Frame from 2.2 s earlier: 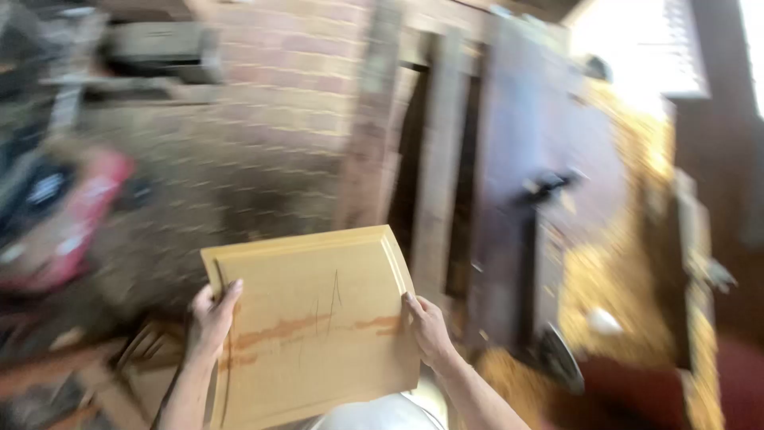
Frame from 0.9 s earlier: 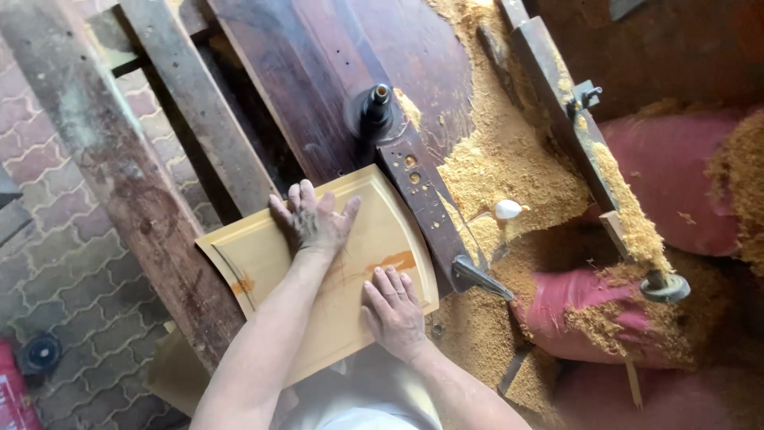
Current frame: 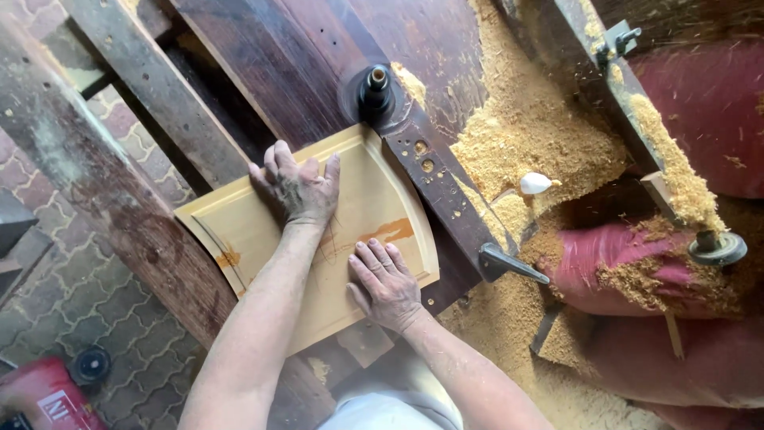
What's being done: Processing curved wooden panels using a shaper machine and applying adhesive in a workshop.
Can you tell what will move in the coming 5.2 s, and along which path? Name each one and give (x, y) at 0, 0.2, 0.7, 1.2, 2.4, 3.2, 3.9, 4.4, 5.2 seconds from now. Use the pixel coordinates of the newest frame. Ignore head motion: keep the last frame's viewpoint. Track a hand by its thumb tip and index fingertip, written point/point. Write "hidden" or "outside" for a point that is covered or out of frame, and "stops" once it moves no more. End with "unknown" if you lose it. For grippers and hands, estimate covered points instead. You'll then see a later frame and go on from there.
curved light wooden panel with orange streak: (316, 239) (312, 236) (307, 234) (300, 229) (293, 225) (281, 220) (274, 212) (267, 208) (250, 197)
left hand: (339, 160)/(318, 169) (337, 156)/(316, 167) (335, 155)/(313, 161) (333, 147)/(309, 154) (317, 165)/(289, 165) (291, 330)/(263, 324) (289, 322)/(258, 316) (288, 316)/(257, 310) (289, 307)/(258, 305)
right hand: (353, 285)/(354, 256) (348, 282)/(350, 255) (343, 278)/(347, 254) (341, 270)/(343, 247) (336, 259)/(337, 239) (328, 250)/(325, 230) (316, 258)/(314, 228) (310, 252)/(309, 217) (303, 232)/(291, 206)

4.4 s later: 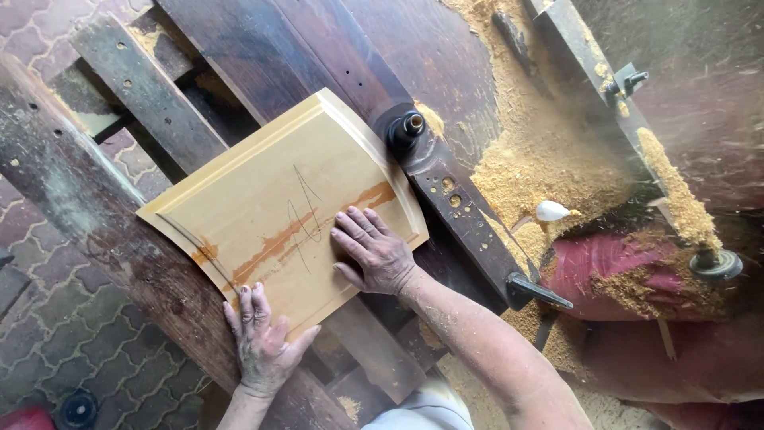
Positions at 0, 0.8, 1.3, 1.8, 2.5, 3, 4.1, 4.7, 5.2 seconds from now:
curved light wooden panel with orange streak: (292, 221) (275, 211) (271, 205) (263, 202) (256, 199) (249, 198) (196, 221) (198, 311) (326, 372)
left hand: (315, 330)/(283, 325) (315, 320)/(284, 320) (314, 314)/(282, 312) (313, 307)/(279, 307) (312, 298)/(277, 299) (313, 294)/(277, 298) (162, 221)/(132, 237) (123, 303)/(112, 326) outside/(280, 426)
right hand: (339, 264)/(336, 228) (331, 244)/(319, 218) (314, 256)/(308, 209) (307, 252)/(301, 204) (292, 245)/(291, 199) (288, 240)/(286, 194) (229, 266)/(217, 213) (228, 347)/(208, 305) (334, 393)/(326, 366)

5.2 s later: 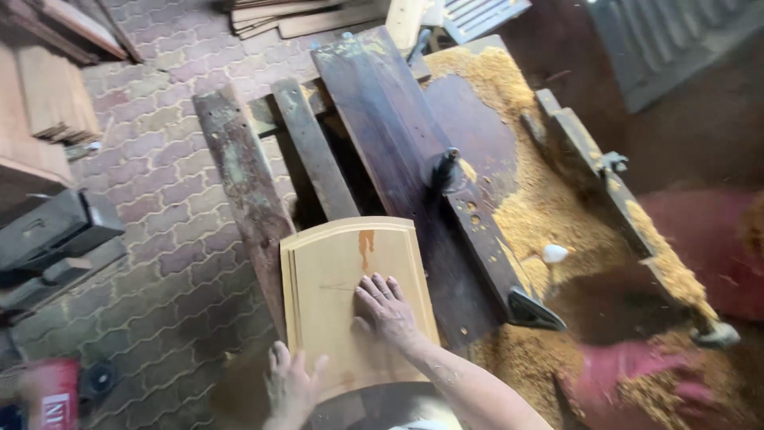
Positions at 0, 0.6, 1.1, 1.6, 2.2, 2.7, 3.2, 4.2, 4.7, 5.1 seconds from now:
curved light wooden panel with orange streak: (356, 305) (418, 310) (415, 266) (404, 243) (391, 222) (383, 212) (381, 199) (374, 174) (375, 168) (372, 164)
left hand: (325, 358)/(301, 354) (372, 299)/(349, 311) (372, 256)/(346, 274) (362, 233)/(329, 249) (350, 212)/(322, 227) (373, 266)/(331, 276) (371, 253)/(334, 260) (362, 223)/(335, 225) (363, 216)/(333, 219) (361, 212)/(332, 215)
right hand: (359, 318)/(361, 288) (442, 345)/(452, 319) (433, 308)/(442, 281) (423, 284)/(428, 264) (410, 261)/(414, 242) (399, 252)/(404, 229) (394, 255)/(394, 224) (383, 229)/(383, 199) (383, 223)/(384, 193) (382, 220)/(383, 189)

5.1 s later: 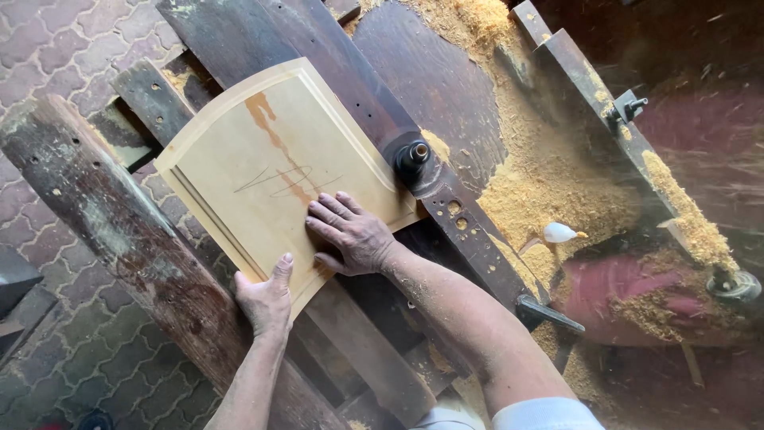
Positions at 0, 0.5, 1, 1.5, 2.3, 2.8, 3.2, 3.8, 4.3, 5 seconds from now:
curved light wooden panel with orange streak: (288, 180) (284, 175) (278, 173) (274, 166) (289, 268) (411, 380) (421, 351) (419, 324) (407, 314) (394, 305)
left hand: (290, 254)/(256, 257) (287, 248)/(241, 261) (283, 244)/(244, 256) (278, 235)/(237, 244) (344, 338)/(341, 336) (426, 347)/(396, 329) (423, 279)/(397, 280) (411, 253)/(392, 262) (404, 245)/(385, 254) (395, 236)/(379, 245)
right hand: (320, 256)/(310, 216) (316, 250)/(306, 209) (312, 246)/(302, 206) (308, 236)/(298, 195) (317, 300)/(307, 259) (447, 390)/(432, 360) (462, 393)/(463, 365) (454, 365)/(448, 338) (447, 353)/(442, 328) (434, 356)/(428, 321)

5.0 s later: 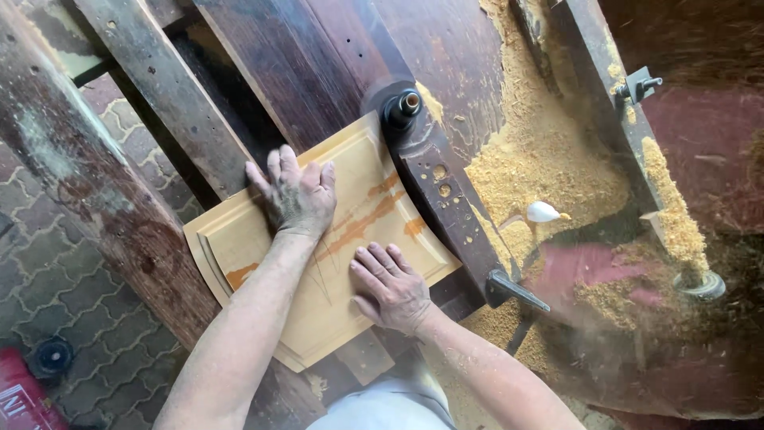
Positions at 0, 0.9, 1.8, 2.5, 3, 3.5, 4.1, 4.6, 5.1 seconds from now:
curved light wooden panel with orange streak: (322, 241) (307, 212) (290, 191) (287, 177) (284, 163) (279, 155) (274, 142) (269, 133) (266, 121)
left hand: (332, 166)/(316, 175) (324, 128)/(304, 135) (303, 313)/(268, 296) (301, 296)/(266, 279) (303, 285)/(263, 264) (300, 275)/(262, 253) (296, 267)/(259, 246) (292, 262)/(258, 240) (288, 254)/(255, 232)
right hand: (358, 297)/(356, 261) (345, 260)/(343, 232) (333, 244)/(332, 216) (332, 232)/(322, 210) (319, 239)/(317, 200) (312, 231)/(313, 189) (307, 225)/(307, 182) (304, 220)/(304, 178) (299, 211)/(300, 168)

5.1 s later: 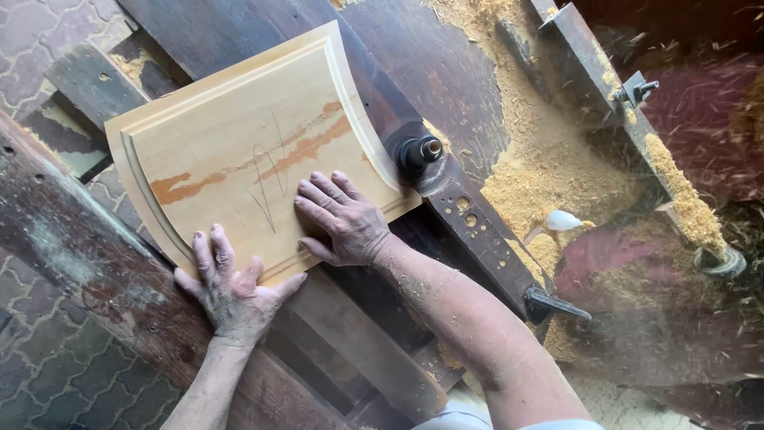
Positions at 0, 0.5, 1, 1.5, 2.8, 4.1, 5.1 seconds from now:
curved light wooden panel with orange streak: (259, 156) (254, 146) (249, 142) (243, 122) (348, 408) outside outside
small white glue bottle: (563, 221) (563, 221) (563, 221) (563, 221) (563, 221) (695, 371) outside
left hand: (299, 287)/(262, 270) (294, 277)/(256, 262) (288, 271)/(251, 256) (273, 239)/(225, 235) outside outside/(541, 395) outside
right hand: (305, 241)/(300, 197) (299, 233)/(295, 188) (294, 228)/(291, 182) (281, 209)/(279, 161) outside (659, 305)/(655, 300) outside

